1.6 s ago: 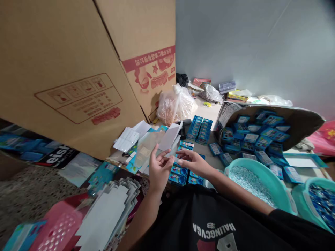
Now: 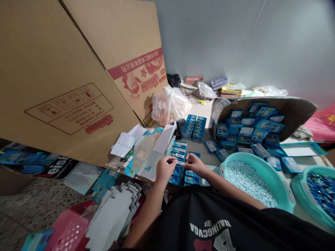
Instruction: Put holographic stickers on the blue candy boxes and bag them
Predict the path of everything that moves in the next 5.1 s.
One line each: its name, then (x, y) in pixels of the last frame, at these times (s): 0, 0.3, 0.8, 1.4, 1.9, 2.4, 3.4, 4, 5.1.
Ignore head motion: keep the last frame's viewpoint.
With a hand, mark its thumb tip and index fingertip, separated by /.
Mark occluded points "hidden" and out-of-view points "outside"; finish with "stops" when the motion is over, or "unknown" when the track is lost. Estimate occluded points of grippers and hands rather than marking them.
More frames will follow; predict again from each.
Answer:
white-backed holographic sticker sheet: (165, 138) (165, 138) (165, 138) (190, 117) (200, 131) (195, 137) (182, 131) (171, 139) (171, 139)
holographic sticker strip: hidden hidden hidden hidden hidden hidden (176, 180) (181, 170) (178, 172)
left hand: (176, 161)/(176, 159) (176, 161)/(171, 156) (166, 154)/(162, 149) (165, 130)/(162, 122) (171, 158)/(171, 146) (173, 165)/(171, 153) (167, 168)/(164, 168) (176, 167)/(173, 168) (174, 168)/(170, 161)
right hand: (182, 165)/(187, 160) (181, 164)/(188, 163) (196, 160)/(202, 162) (200, 150)/(193, 138) (188, 154)/(186, 155) (186, 158)/(182, 157) (179, 132)/(182, 139) (178, 173)/(178, 164) (179, 171)/(187, 166)

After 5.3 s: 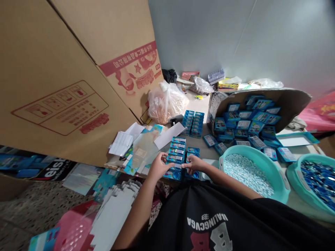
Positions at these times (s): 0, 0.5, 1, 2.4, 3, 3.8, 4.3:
white-backed holographic sticker sheet: (170, 135) (168, 135) (170, 117) (197, 137) (202, 137) (212, 153) (212, 153)
holographic sticker strip: hidden hidden hidden hidden (170, 166) (170, 168) (178, 176)
left hand: (174, 164)/(168, 157) (161, 150)/(158, 148) (156, 117)/(156, 120) (172, 161)/(169, 152) (169, 172)/(169, 173) (170, 168)/(170, 167) (176, 171)/(175, 172)
right hand: (180, 169)/(188, 163) (193, 153)/(202, 157) (199, 142)/(197, 135) (186, 155)/(184, 152) (188, 150)/(191, 148) (178, 168)/(175, 164) (182, 174)/(182, 176)

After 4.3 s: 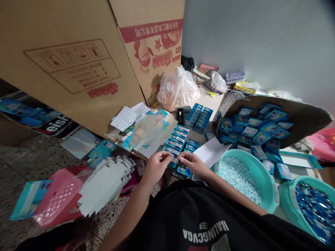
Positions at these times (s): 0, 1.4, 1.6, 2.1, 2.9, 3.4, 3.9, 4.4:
holographic sticker strip: (175, 160) (173, 161) (172, 160) (171, 159) (165, 158) stops
clear plastic bag: hidden hidden hidden (147, 129) (147, 130) (147, 126) (138, 122) (112, 115)
left hand: (173, 155)/(172, 157) (167, 155)/(158, 147) (168, 156)/(162, 150) (170, 156)/(164, 152) (145, 135)/(146, 135) (139, 128)/(142, 130) (125, 116)/(127, 116) (111, 102)/(116, 103)
right hand: (179, 159)/(178, 161) (173, 162)/(177, 166) (175, 162)/(179, 166) (174, 168)/(178, 167) (193, 152)/(199, 150) (194, 150)/(197, 152) (184, 140)/(183, 142) (181, 133)/(183, 130)

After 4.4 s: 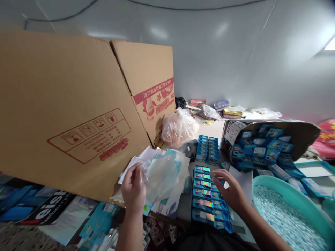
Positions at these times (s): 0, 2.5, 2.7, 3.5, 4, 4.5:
clear plastic bag: (143, 181) outside outside outside outside outside
left hand: (140, 167)/(140, 163) outside outside outside outside unknown

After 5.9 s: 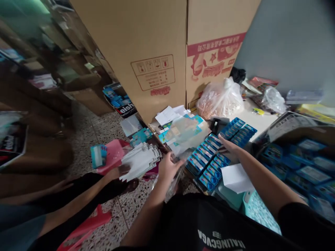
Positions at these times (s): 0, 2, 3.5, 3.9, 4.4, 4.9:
clear plastic bag: (169, 183) (168, 166) (210, 177) (220, 174) (210, 164) (211, 171)
tray of blue candy boxes: hidden (215, 177) (263, 197) (257, 189) (251, 190) (256, 186)
left hand: (184, 160)/(175, 153) (166, 153)/(168, 152) (222, 164)/(223, 163) (231, 164)/(226, 155) (210, 151)/(213, 148) (216, 158)/(218, 157)

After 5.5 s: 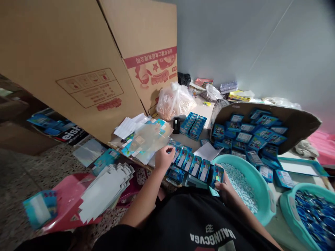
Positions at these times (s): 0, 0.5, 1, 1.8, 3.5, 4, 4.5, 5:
clear plastic bag: (172, 166) (176, 162) (170, 159) (176, 167) hidden (176, 167) (177, 171) (175, 174)
tray of blue candy boxes: (196, 167) (192, 172) (195, 170) (208, 181) (205, 173) (202, 174) (202, 178) (205, 177)
left hand: (174, 148)/(175, 151) (178, 148)/(182, 144) (177, 141)/(175, 141) (177, 157)/(179, 156) unknown
right hand: (215, 183)/(215, 164) (210, 185)/(212, 167) (217, 194)/(221, 167) (238, 209)/(235, 180) (223, 196)/(215, 183) (221, 196)/(219, 180) (221, 198)/(220, 182) (224, 199)/(219, 184)

